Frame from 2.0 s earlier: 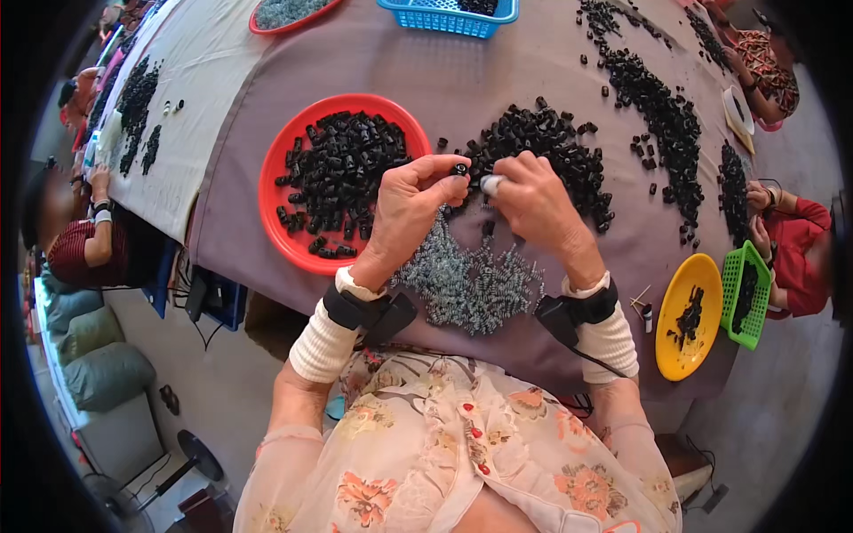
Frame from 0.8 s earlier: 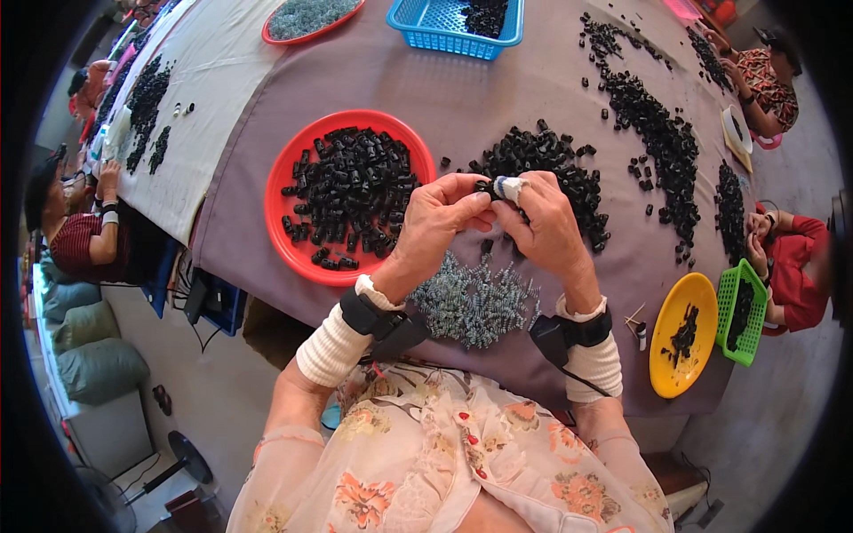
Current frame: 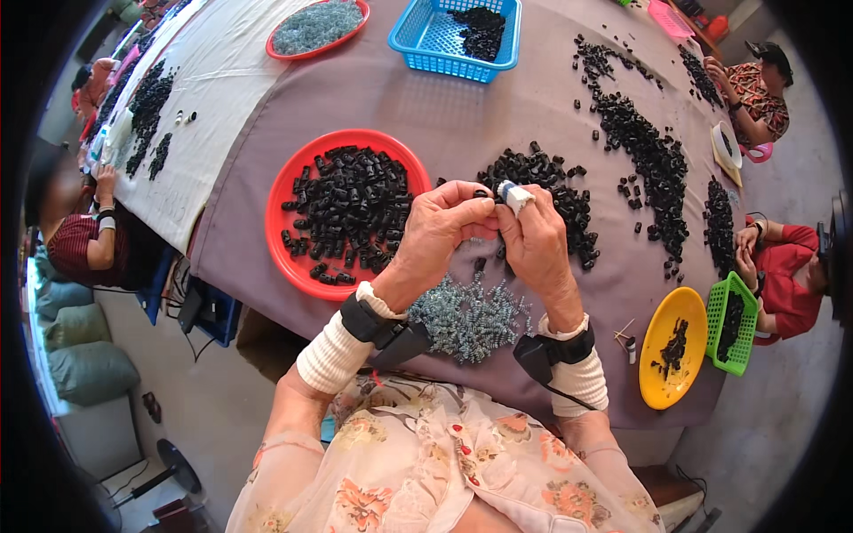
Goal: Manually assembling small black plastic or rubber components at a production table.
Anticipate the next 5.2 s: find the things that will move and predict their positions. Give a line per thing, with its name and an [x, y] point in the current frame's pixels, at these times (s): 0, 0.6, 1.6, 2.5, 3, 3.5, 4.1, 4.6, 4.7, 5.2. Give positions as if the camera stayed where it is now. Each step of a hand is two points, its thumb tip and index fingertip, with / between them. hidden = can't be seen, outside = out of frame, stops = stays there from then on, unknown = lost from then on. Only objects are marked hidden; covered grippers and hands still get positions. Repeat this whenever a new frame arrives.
small black plastic cap: [481, 196] [495, 200] [493, 206] [493, 213] [494, 220] [498, 217] [496, 217] [494, 220] [494, 219] hidden
left hand: [482, 198]/[490, 194] [491, 208]/[496, 191] [490, 216]/[493, 199] [481, 220]/[491, 203] [481, 226]/[491, 209] [485, 217]/[493, 210] [479, 208]/[496, 217] [479, 213]/[497, 225] [478, 212]/[496, 225] [459, 214]/[476, 226]
right hand: [500, 209]/[505, 191] [505, 205]/[514, 190] [505, 215]/[513, 204] [509, 223]/[514, 218] [511, 230]/[511, 225] [494, 226]/[507, 215] [486, 230]/[504, 209] [482, 235]/[501, 223] [484, 233]/[503, 223] [492, 229]/[510, 213]

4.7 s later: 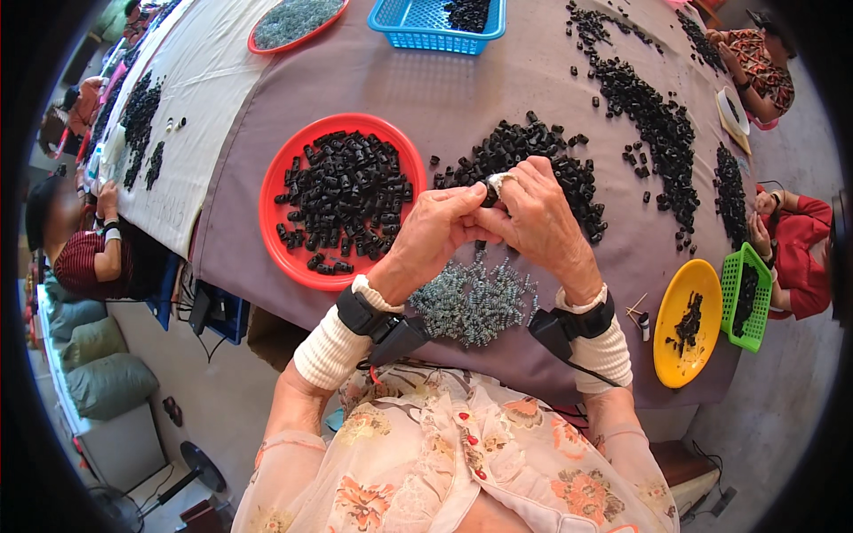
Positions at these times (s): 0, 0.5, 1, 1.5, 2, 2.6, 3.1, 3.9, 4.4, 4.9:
small black plastic cap: hidden hidden hidden hidden [494, 214] [448, 194] [475, 205] [466, 196] [475, 197] [476, 198]
left hand: [472, 189]/[492, 202] [452, 192]/[472, 203] [373, 180]/[397, 192] [466, 209]/[474, 208] [487, 215]/[491, 200] [433, 194]/[442, 184] [465, 209]/[470, 193] [466, 201]/[472, 188] [475, 206]/[479, 189] [476, 207]/[479, 191]
right hand: [480, 211]/[499, 199] [489, 206]/[506, 188] [506, 230]/[509, 221] [501, 225]/[511, 220] [501, 209]/[502, 206] [477, 218]/[481, 211] [490, 210]/[492, 198] [472, 191]/[479, 172] [485, 189]/[481, 179] [488, 195]/[488, 178]

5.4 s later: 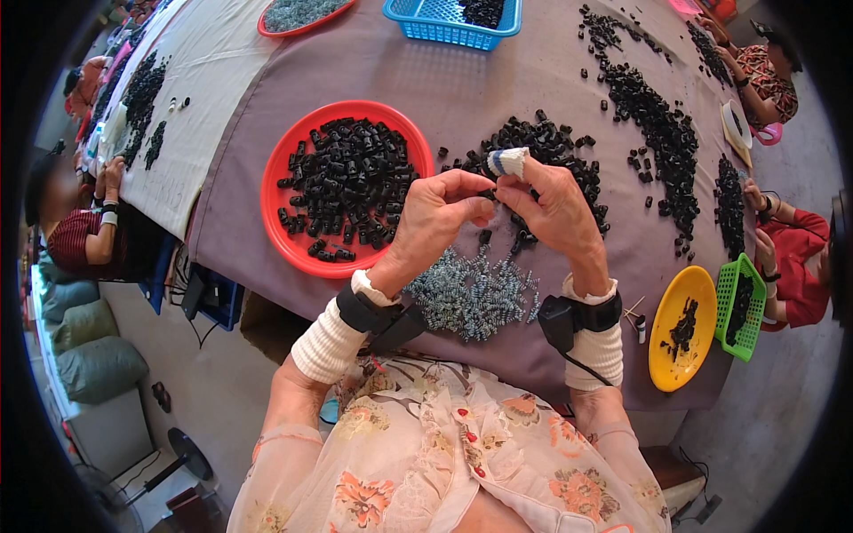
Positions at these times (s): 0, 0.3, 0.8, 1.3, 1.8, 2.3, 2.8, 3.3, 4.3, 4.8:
small black plastic cap: [488, 195] [488, 196] [492, 195] [487, 190] [474, 183] [485, 180] [495, 177] [501, 177] [502, 183] [502, 188]
right hand: [501, 188]/[505, 174] [503, 190]/[502, 173] [508, 190]/[511, 175] [513, 181]/[519, 167] [501, 199]/[513, 195] [501, 193]/[507, 174] [520, 187]/[529, 170] [515, 185]/[524, 170] [512, 194]/[521, 184] [512, 199]/[522, 198]

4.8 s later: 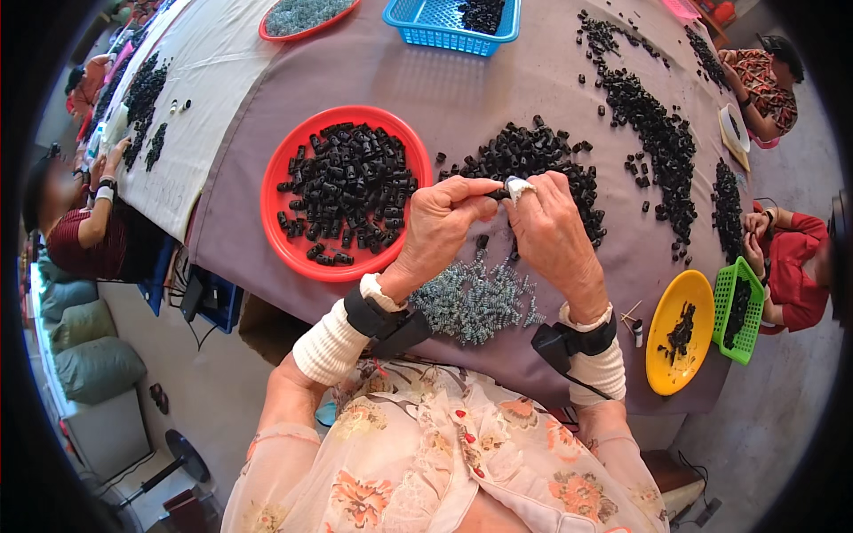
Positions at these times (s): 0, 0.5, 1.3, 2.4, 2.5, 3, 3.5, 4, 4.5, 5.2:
small black plastic cap: [481, 241] [481, 241] [481, 241] [481, 241] [481, 241] [481, 241] [481, 241] [481, 241] [481, 241] [500, 209]
left hand: [487, 205]/[496, 188] [484, 209]/[497, 191] [485, 199]/[494, 180] [487, 198]/[494, 186] [487, 194]/[496, 185] [481, 190]/[491, 195] [469, 183]/[487, 203] [470, 189]/[487, 202] [366, 170]/[390, 184] [490, 218]/[493, 195]
right hand: [509, 204]/[518, 203] [512, 211]/[518, 207] [502, 198]/[511, 191] [493, 208]/[510, 190] [485, 207]/[504, 184] [484, 210]/[507, 193] [486, 214]/[505, 201] [481, 202]/[498, 182] [490, 233]/[494, 229] [504, 212]/[507, 201]

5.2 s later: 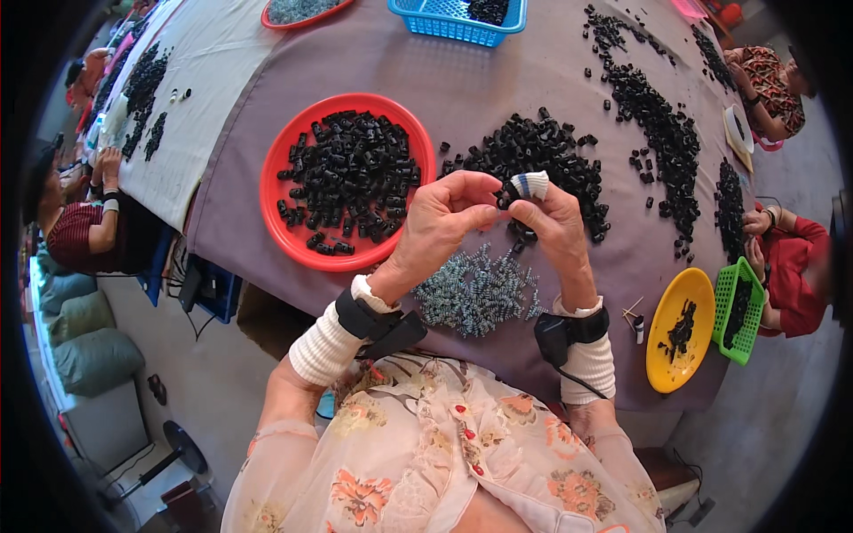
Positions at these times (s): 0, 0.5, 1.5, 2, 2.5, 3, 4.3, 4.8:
small black plastic cap: [504, 200] [467, 171] [444, 179] [451, 187] [486, 201] [483, 198] [486, 168] [503, 169]
left hand: [493, 209]/[496, 186] [465, 172]/[461, 164] [442, 182]/[439, 176] [451, 189]/[447, 183] [482, 210]/[484, 197] [479, 207]/[484, 191] [486, 174]/[491, 163] [503, 175]/[505, 160]
right hand: [507, 203]/[510, 192] [510, 183]/[513, 177] [508, 205]/[512, 202] [487, 236]/[487, 236] [498, 207]/[502, 193] [493, 201]/[497, 180] [503, 180]/[509, 167] [518, 184]/[526, 169]

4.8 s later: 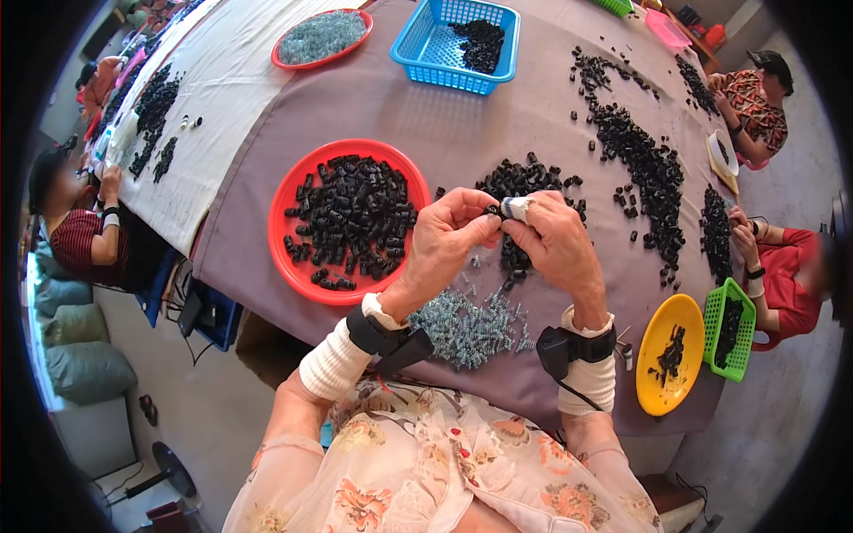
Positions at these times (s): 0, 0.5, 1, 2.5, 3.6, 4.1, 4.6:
left hand: [492, 217]/[495, 203] [495, 214]/[499, 198] [487, 220]/[494, 203] [489, 223]/[495, 214] [465, 206]/[481, 216] [405, 202]/[419, 210] [480, 243]/[484, 246]
right hand: [506, 225]/[513, 211] [506, 214]/[518, 197] [506, 221]/[514, 205] [500, 232]/[510, 214] [495, 225]/[511, 206] [518, 252]/[525, 245] [520, 279]/[527, 269]

